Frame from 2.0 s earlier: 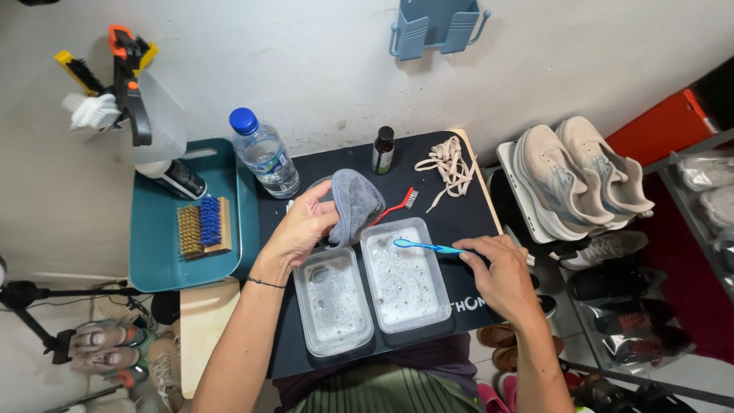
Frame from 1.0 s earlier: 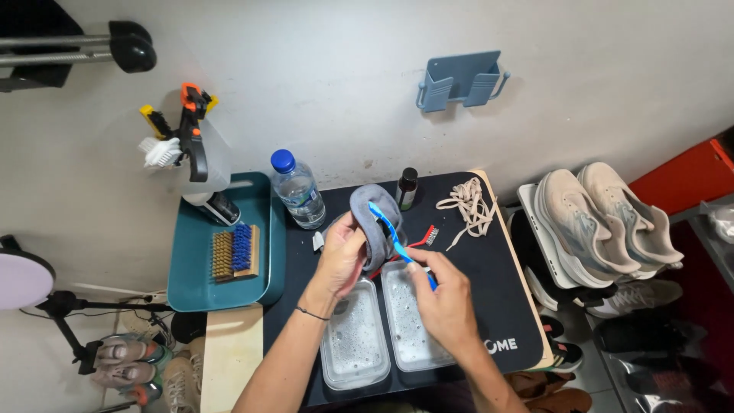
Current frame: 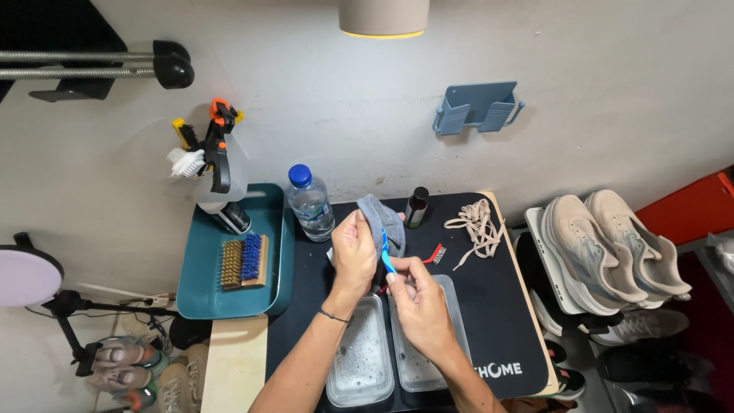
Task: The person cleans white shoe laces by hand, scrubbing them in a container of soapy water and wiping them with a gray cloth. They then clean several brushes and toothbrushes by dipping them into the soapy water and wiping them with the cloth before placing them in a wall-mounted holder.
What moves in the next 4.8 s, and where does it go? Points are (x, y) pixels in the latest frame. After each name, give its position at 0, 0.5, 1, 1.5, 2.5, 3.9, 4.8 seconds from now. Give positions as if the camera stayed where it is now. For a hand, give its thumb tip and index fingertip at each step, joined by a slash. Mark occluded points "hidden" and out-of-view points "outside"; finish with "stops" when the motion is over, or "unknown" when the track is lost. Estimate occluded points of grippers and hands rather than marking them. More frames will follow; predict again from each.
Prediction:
gray cloth: (383, 226) (370, 226) (373, 227) (380, 227) (376, 243) (325, 269) (370, 250)
blue toothbrush: (387, 257) (393, 242) (387, 246) (372, 227) (389, 198) (148, 148) (156, 168)
left hand: (362, 207)/(391, 218) (363, 212)/(368, 204) (364, 213)/(368, 237) (366, 218)/(357, 248) (374, 242)/(386, 250) (315, 276)/(314, 295) (353, 247)/(355, 228)
right hand: (392, 277)/(387, 268) (411, 262)/(402, 246) (396, 272)/(393, 254) (378, 267)/(367, 270) (376, 211)/(375, 212) (159, 135)/(144, 104) (470, 220)/(460, 211)

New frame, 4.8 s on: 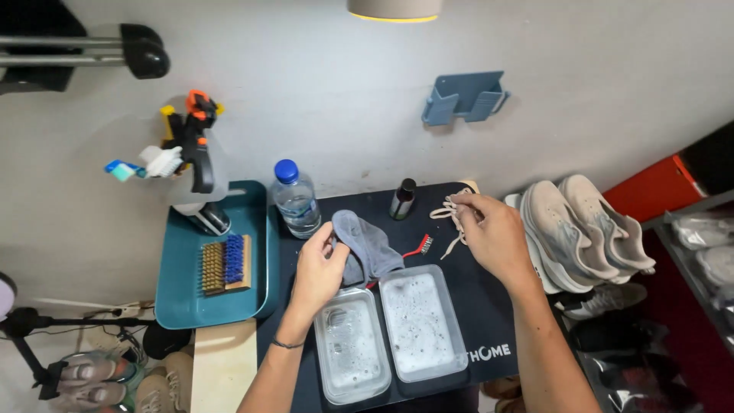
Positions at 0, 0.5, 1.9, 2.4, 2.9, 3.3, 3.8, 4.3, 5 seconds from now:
gray cloth: (365, 245) (363, 233) (383, 239) (384, 248) (383, 251) (383, 250) (382, 252) (394, 266) (384, 256)
small red brush: (412, 252) (413, 257) (464, 241) (430, 298) (428, 299) (431, 301) (466, 335) (491, 348) (476, 326)
left hand: (348, 243)/(348, 223) (351, 209)/(352, 191) (378, 232)/(384, 219) (381, 242)/(383, 230) (378, 242)/(382, 228) (377, 241)/(381, 232) (377, 241)/(382, 233) (391, 267)/(397, 261) (375, 251)/(381, 242)
right hand: (464, 209)/(453, 200) (423, 257)/(417, 251) (449, 251)/(451, 237) (439, 312)/(438, 317) (437, 315)/(430, 306) (437, 315)/(436, 310) (472, 348)/(464, 333) (486, 352)/(482, 340) (473, 326)/(463, 317)

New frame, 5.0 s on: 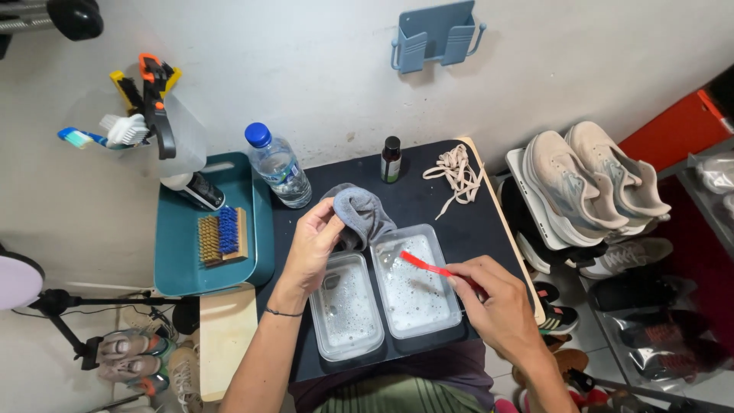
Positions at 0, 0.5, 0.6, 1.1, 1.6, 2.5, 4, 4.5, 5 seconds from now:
gray cloth: (360, 215) (345, 203) (343, 201) (348, 206) (348, 204) (343, 201) (342, 208) (341, 207) (355, 218)
small red brush: (438, 271) (389, 218) (384, 219) (365, 224) (378, 219) (353, 214) (357, 220) (351, 194) (375, 183)
left hand: (350, 210)/(358, 202) (338, 196)/(346, 179) (341, 198)/(346, 176) (347, 196)/(350, 195) (339, 192)/(349, 192) (346, 196)/(349, 193) (343, 209)/(337, 234) (344, 205)/(344, 221) (359, 219)/(361, 207)
right hand: (452, 279)/(442, 271) (399, 231)/(393, 220) (393, 231)/(386, 221) (368, 236)/(363, 233) (379, 232)/(375, 222) (350, 229)/(354, 230) (353, 229)/(356, 227) (347, 231)/(348, 238) (361, 176)/(358, 177)

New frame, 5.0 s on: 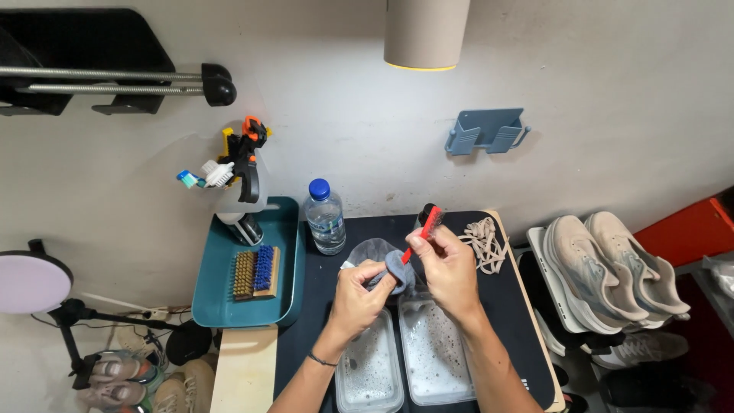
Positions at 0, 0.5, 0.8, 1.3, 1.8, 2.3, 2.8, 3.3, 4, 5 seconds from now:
gray cloth: (398, 273) (382, 274) (365, 275) (343, 278) (351, 279) (387, 263) (393, 245) (396, 244) (378, 248) (383, 256)
small red brush: (416, 242) (434, 228) (361, 217) (209, 138) (175, 182) stops
left hand: (399, 273)/(403, 263) (369, 266)/(354, 293) (337, 266)/(338, 283) (330, 286)/(338, 285) (343, 283)/(343, 282) (387, 288)/(379, 235) (388, 269)/(384, 240) (361, 241)/(369, 224) (307, 245)/(353, 219) (369, 292)/(360, 249)
right hand: (410, 235)/(406, 236) (440, 217)/(435, 214) (354, 210)/(364, 205) (203, 139)/(183, 92) (237, 156)/(216, 135) (444, 240)/(434, 237) (460, 279)/(453, 273) (440, 265)/(423, 245) (399, 258)/(393, 243) (405, 260)/(403, 256)

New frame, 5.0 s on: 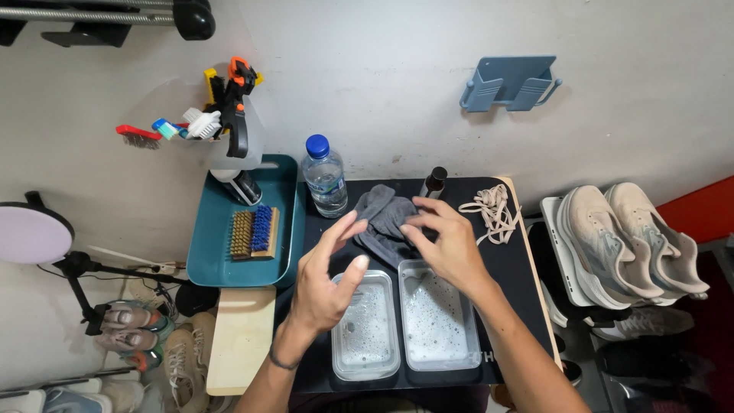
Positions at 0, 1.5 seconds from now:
left hand: (364, 260)/(356, 213) outside
right hand: (406, 227)/(404, 223) outside/(430, 395)

